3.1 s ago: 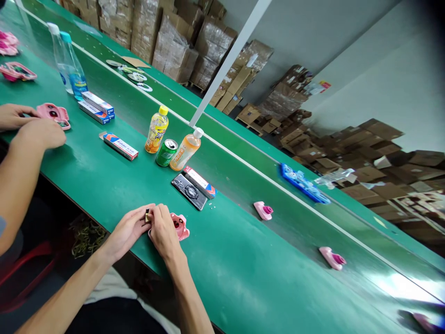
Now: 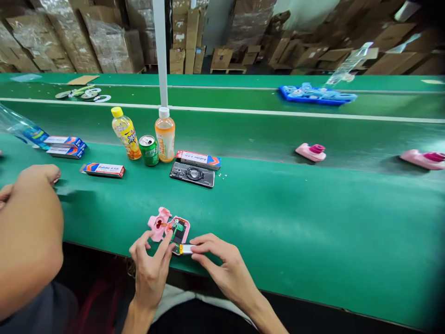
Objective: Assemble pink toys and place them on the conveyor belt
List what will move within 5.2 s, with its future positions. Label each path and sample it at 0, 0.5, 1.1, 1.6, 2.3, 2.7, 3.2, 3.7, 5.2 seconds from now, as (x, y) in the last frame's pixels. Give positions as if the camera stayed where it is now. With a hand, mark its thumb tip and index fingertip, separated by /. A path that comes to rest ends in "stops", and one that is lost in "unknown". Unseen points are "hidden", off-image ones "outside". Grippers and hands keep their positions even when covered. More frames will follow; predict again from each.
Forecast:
pink toy camera: (170, 229) (186, 229) (187, 226) (191, 227) (194, 236) (191, 242) (183, 254) (184, 222) (264, 152)
pink toy camera: hidden hidden hidden hidden (120, 233) (120, 233) (120, 233) (120, 233) (126, 225)
small silver battery: (186, 249) (194, 252) (190, 242) (192, 242) (193, 242) (187, 245) hidden hidden hidden
left hand: (167, 243)/(170, 233) (175, 245)/(183, 241) (178, 243)/(183, 240) (184, 253)/(190, 239) (184, 251)/(187, 241) (179, 253)/(174, 239) unknown
right hand: (193, 253)/(192, 255) (202, 255)/(198, 257) (197, 246)/(187, 247) (199, 249)/(187, 243) (167, 212)/(185, 210) (188, 223)/(183, 216) (182, 227)/(162, 221) (184, 222)/(180, 217) (262, 143)/(272, 149)

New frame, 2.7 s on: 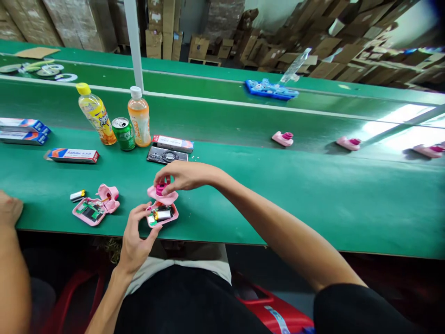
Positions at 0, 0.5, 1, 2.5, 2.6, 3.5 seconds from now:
pink toy camera: (163, 204) (149, 201) (152, 181) (227, 132) stops
pink toy camera: (96, 206) (96, 206) (96, 206) (104, 205) (107, 206) (158, 201)
small silver battery: (78, 196) (78, 196) (78, 196) (78, 198) (88, 198) (140, 197)
right hand: (163, 194)/(159, 190) (155, 193)/(137, 191) (157, 191)/(155, 188) (226, 125)/(234, 131) unknown

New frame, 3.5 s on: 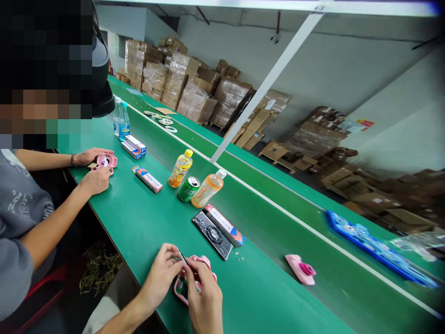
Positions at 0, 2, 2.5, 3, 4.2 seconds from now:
pink toy camera: (195, 278) (196, 259) (194, 265) (194, 262) (201, 271)
small silver battery: (183, 259) (188, 249) (191, 276) (190, 271) (200, 277)
left hand: (187, 260)/(181, 252) (195, 268)/(196, 258) (198, 300)/(207, 271) (196, 296)/(202, 263) (183, 272)/(188, 275)

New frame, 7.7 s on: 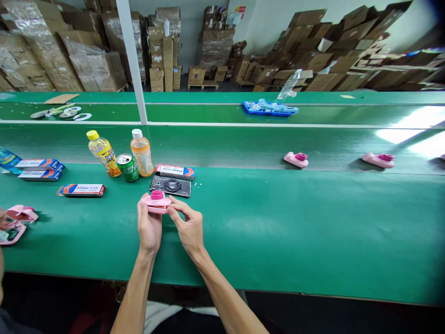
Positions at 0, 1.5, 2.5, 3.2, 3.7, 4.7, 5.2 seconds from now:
pink toy camera: (158, 202) (242, 153) stops
red, white and blue glue box: (82, 190) (138, 236) (114, 205) (153, 216) (174, 194) (176, 190) (178, 185)
black smartphone with ring case: (171, 186) (171, 186) (171, 186) (165, 187) (207, 168) (203, 169) (197, 171)
left hand: (142, 201)/(148, 195) (145, 240)/(140, 222) (119, 248)/(108, 231) (136, 221)/(145, 209) (172, 199)/(174, 180) (166, 196)/(160, 175) (167, 191)/(167, 177)
right hand: (166, 207)/(165, 206) (200, 238)/(203, 214) (128, 216)/(119, 204) (167, 202)/(163, 182) (200, 168)/(198, 156) (200, 161)/(198, 171) (191, 169)/(189, 163)

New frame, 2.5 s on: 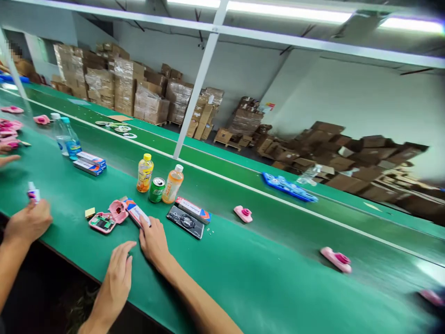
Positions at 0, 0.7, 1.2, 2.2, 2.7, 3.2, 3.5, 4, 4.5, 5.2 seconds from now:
pink toy camera: (108, 218) (108, 218) (108, 218) (108, 218) (108, 218) (108, 218) (108, 218) (108, 218) (110, 218) (145, 252)
small silver battery: (90, 212) (90, 212) (90, 212) (90, 212) (90, 212) (90, 212) (90, 212) (90, 212) (90, 212) (122, 245)
red, white and blue glue box: (138, 214) (167, 241) (189, 228) (192, 225) (193, 222) (187, 222) stops
black smartphone with ring case: (185, 222) (180, 219) (227, 218) (222, 218) (216, 216) (192, 208) (190, 212) (188, 213) (187, 211) (193, 215)
left hand: (129, 257)/(131, 235) (148, 239)/(158, 231) (184, 232)/(191, 215) (180, 227)/(182, 206) (180, 224)/(185, 210) (174, 217)/(173, 207) (168, 218)/(168, 213) (166, 217)/(165, 217) (121, 219)/(120, 213) (131, 239)/(126, 232)
right hand: (142, 231)/(139, 215) (178, 234)/(180, 213) (222, 215)/(221, 204) (222, 209)/(216, 217) (211, 212)/(209, 206) (193, 219)/(191, 204) (189, 221)/(187, 206) (186, 225)/(186, 206) (185, 222)/(189, 196) (161, 242)/(159, 249)

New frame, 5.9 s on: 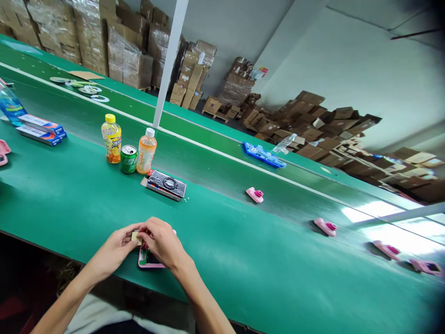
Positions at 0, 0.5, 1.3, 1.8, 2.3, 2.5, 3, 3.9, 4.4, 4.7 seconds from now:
pink toy camera: (153, 252) (153, 250) (149, 238) (149, 241) (149, 242) (154, 244) (150, 247) (152, 241) (139, 227) (142, 215)
small silver battery: (136, 238) (130, 234) (139, 222) (147, 244) (151, 249) (150, 251) (145, 254) (147, 253) hidden hidden
left hand: (142, 237)/(148, 224) (141, 236)/(143, 224) (142, 226)/(138, 220) (148, 245)/(150, 244) (144, 260)/(156, 237) (143, 248)/(152, 239) (140, 246)/(146, 244) (135, 261)/(144, 251) (121, 233)/(129, 214) (124, 212)/(136, 201)

